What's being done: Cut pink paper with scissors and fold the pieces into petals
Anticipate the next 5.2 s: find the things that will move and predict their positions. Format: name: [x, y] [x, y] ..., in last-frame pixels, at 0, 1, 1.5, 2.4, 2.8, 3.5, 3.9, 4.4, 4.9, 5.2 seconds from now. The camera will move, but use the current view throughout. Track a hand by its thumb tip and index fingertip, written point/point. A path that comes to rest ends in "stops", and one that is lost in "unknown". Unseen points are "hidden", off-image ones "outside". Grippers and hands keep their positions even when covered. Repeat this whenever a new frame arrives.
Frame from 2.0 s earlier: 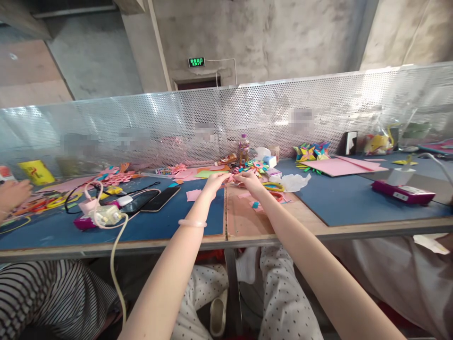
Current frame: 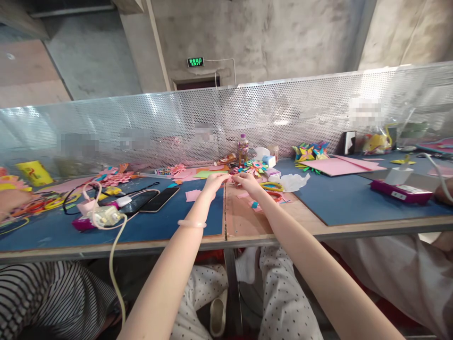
left hand: [230, 175]/[231, 178] [232, 178]/[232, 179] [234, 184]/[234, 182] [229, 181]/[229, 180] [231, 179]/[231, 178] stops

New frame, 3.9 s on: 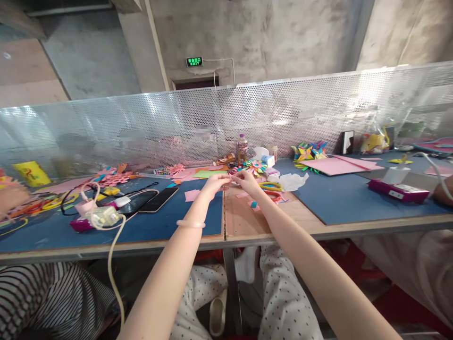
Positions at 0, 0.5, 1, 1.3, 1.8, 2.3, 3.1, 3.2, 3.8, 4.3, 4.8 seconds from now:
right hand: [232, 177]/[234, 178] [231, 177]/[234, 177] [230, 177]/[232, 180] [231, 177]/[233, 181] [232, 177]/[234, 182] [231, 177]/[231, 181] [231, 178]/[237, 182] [231, 177]/[238, 182] [230, 182]/[230, 185] [229, 183]/[224, 181] [232, 180]/[227, 179]

